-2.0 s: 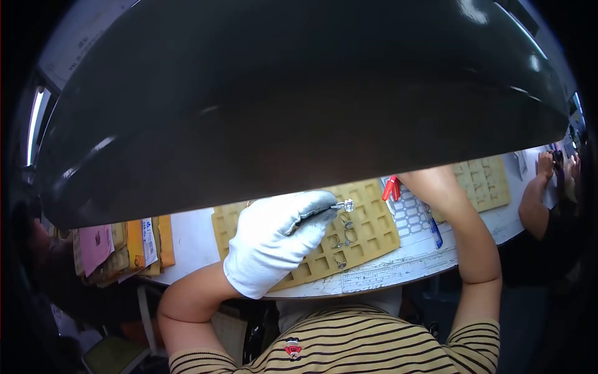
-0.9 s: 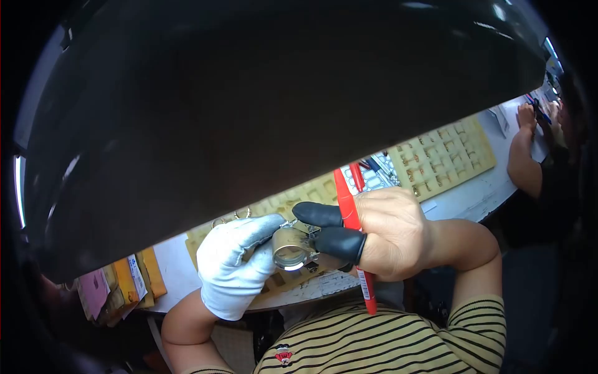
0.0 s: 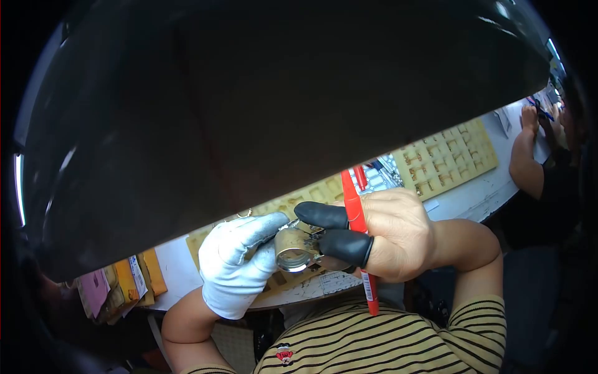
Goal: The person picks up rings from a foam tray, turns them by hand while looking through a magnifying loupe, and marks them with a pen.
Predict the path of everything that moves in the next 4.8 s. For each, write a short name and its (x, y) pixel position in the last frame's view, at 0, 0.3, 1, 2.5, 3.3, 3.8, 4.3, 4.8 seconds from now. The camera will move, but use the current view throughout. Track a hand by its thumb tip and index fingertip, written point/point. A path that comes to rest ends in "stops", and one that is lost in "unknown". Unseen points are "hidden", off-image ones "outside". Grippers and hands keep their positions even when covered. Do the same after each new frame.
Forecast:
red marker pen: (360, 240) (357, 240) (361, 238) (360, 239) (358, 241) (372, 173) (371, 172) (357, 227)
left hand: (282, 242)/(280, 218) (279, 243)/(278, 219) (288, 250)/(274, 221) (288, 250)/(279, 220) (289, 251)/(275, 223) (283, 229)/(279, 214) stops
right hand: (332, 265)/(336, 241) (328, 261)/(333, 241) (339, 245)/(359, 243) (336, 248)/(358, 244) (337, 246)/(358, 243) (367, 147)/(370, 138) (367, 151)/(372, 143) (322, 219)/(304, 205)

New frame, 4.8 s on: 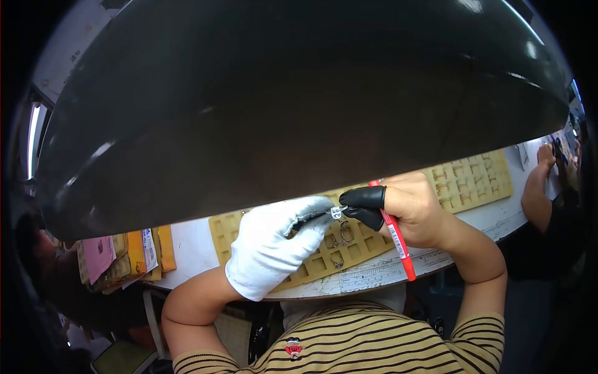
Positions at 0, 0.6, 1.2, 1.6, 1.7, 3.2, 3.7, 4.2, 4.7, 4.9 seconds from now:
metal magnifying loupe: hidden hidden hidden hidden hidden (337, 236) (340, 240) (375, 192) hidden hidden
red marker pen: (392, 229) (378, 237) (393, 235) (394, 232) (407, 219) (395, 247) (398, 250) (409, 225) (392, 185) (402, 193)
right hand: (360, 218)/(348, 201) (367, 226)/(376, 226) (368, 220)/(358, 207) (371, 213)/(374, 206) (378, 198)/(385, 191) (370, 242)/(381, 235) (374, 243)/(386, 239) (391, 197)/(397, 187) (399, 168)/(405, 160) (381, 167)/(391, 155)

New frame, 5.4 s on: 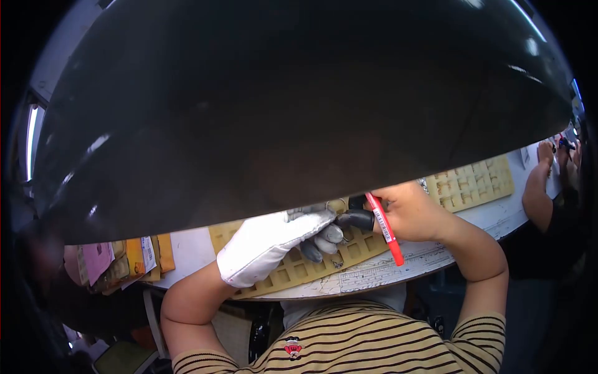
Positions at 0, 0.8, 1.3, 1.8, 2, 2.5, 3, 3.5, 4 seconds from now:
silver ring with square setting: (336, 207) (339, 202) (333, 212) (334, 205) (335, 216) (322, 181) (302, 159) (282, 137) hidden
red marker pen: (383, 224) (382, 218) (372, 235) (391, 215) (383, 229) (366, 187) (278, 174) (372, 206) (381, 218)
left hand: (327, 213)/(329, 218) (326, 212)/(334, 215) (328, 219)/(335, 214) (324, 220)/(345, 204) (333, 226)/(346, 218) (347, 303)/(359, 286) (350, 310)/(360, 288) (331, 334)/(343, 324) (326, 224)/(325, 195)
right hand: (348, 222)/(334, 184) (348, 213)/(340, 181) (353, 222)/(358, 212) (361, 199)/(347, 176) (370, 226)/(367, 212) (338, 186)/(331, 176) (274, 165)/(263, 158) (363, 213)/(352, 203) (357, 220)/(346, 207)

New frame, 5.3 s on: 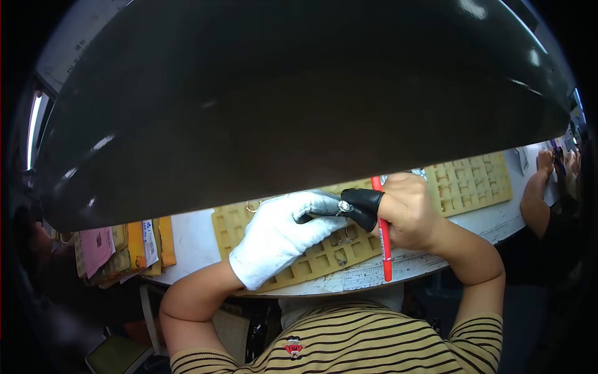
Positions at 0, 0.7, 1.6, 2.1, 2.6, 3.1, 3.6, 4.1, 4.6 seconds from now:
left hand: (339, 228)/(337, 211) (336, 225)/(336, 210) (342, 229)/(335, 213) (342, 228)/(332, 216) (333, 209)/(345, 217) (333, 206)/(345, 213) (331, 209)/(345, 219) (337, 213)/(344, 203) (339, 218)/(354, 210)
right hand: (372, 215)/(380, 213) (372, 226)/(384, 219) (360, 213)/(352, 194) (350, 215)/(348, 198) (355, 213)/(351, 192) (353, 214)/(348, 192) (354, 218)/(345, 190) (355, 214)/(350, 190) (369, 208)/(355, 184)

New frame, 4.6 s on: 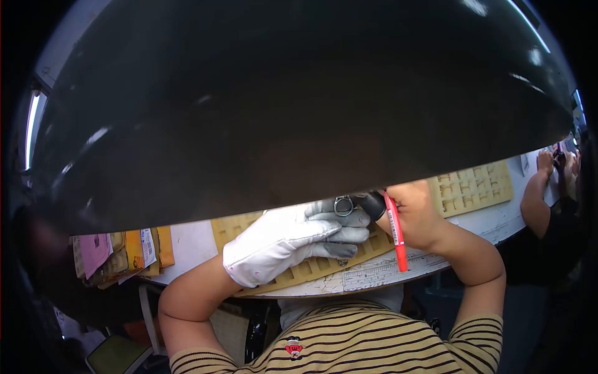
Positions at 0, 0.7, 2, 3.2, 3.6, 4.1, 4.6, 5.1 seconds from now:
silver ring with round setting: (343, 205) (342, 205) (342, 207) (345, 217) (345, 210) (345, 210) (347, 213) (345, 208)
red marker pen: (394, 224) (392, 234) (386, 230) (381, 224) (388, 223) (391, 220) (395, 210) (402, 202)
left hand: (340, 219)/(355, 211) (340, 214)/(348, 212) (338, 229)/(335, 214) (342, 231)/(344, 220) (344, 227)/(344, 218) (340, 232)/(341, 220) (344, 238)/(343, 220) (336, 230)/(344, 205)
right hand: (370, 209)/(356, 184) (368, 223)/(357, 195) (369, 217)/(352, 195) (374, 221)/(363, 212) (372, 216)/(349, 193) (355, 212)/(341, 198) (354, 213)/(343, 213) (363, 207)/(356, 213)

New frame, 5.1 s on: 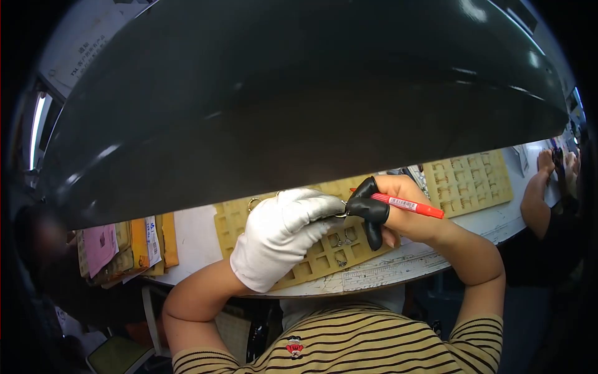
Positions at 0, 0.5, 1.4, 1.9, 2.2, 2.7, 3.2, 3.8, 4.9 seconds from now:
silver ring with round setting: (342, 209) (342, 217) (347, 213) (343, 210) (340, 197) (338, 204) (341, 204) (346, 204) (341, 217)
red marker pen: (397, 203) (377, 226) (386, 226) (380, 227) (392, 223) (387, 231) (403, 217) (394, 229) (429, 207)
left hand: (334, 230)/(341, 206) (341, 233)/(332, 218) (341, 232)/(337, 215) (339, 226)/(335, 214) (332, 204)/(336, 202) (330, 209)/(335, 205) (333, 216)/(336, 210) (329, 208)/(336, 209) (329, 210)/(340, 215)
right hand: (359, 208)/(353, 214) (367, 223)/(352, 209) (369, 216)/(348, 195) (369, 218)/(361, 209) (353, 211)/(348, 190) (357, 220)/(347, 202) (381, 218)/(349, 193) (361, 218)/(349, 199) (374, 182)/(368, 168)

